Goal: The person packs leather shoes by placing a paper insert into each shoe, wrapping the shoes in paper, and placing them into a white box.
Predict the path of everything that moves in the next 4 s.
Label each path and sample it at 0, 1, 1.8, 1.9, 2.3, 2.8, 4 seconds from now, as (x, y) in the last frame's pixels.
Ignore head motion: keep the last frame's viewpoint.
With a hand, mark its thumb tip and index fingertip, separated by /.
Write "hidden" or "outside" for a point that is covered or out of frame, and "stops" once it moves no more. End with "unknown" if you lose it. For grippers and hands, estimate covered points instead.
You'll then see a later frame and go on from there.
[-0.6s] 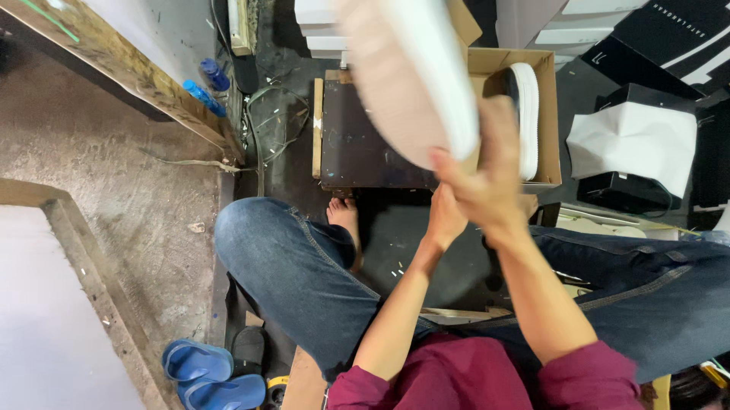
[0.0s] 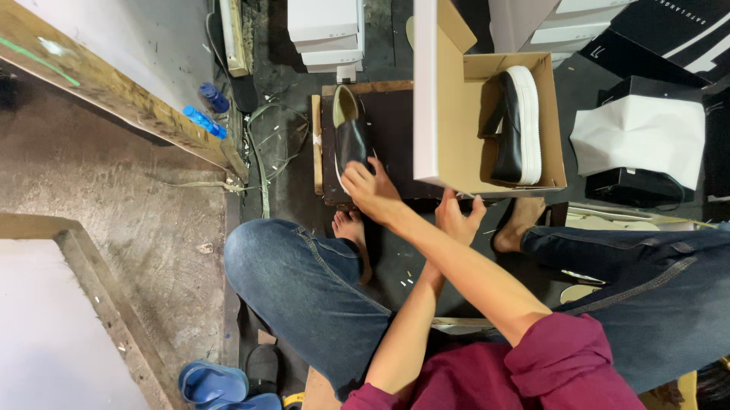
black leather slip-on shoe: (513, 125) (523, 113) (490, 214) (481, 213) (441, 217) (477, 235) (484, 220)
white cardboard shoebox with hinged lid: (477, 114) (476, 111) (490, 100) stops
left hand: (478, 200)/(461, 187) (480, 193)/(465, 177) (457, 185)/(463, 178) (444, 194)/(457, 189) (400, 223)/(429, 210) (420, 230)/(465, 216) (434, 256)/(472, 213)
right hand: (351, 190)/(346, 175) (518, 135)/(556, 113) (538, 263)/(519, 219) (523, 268)/(509, 217) (492, 271)/(496, 213) (519, 239)/(513, 205) (524, 243)/(496, 225)

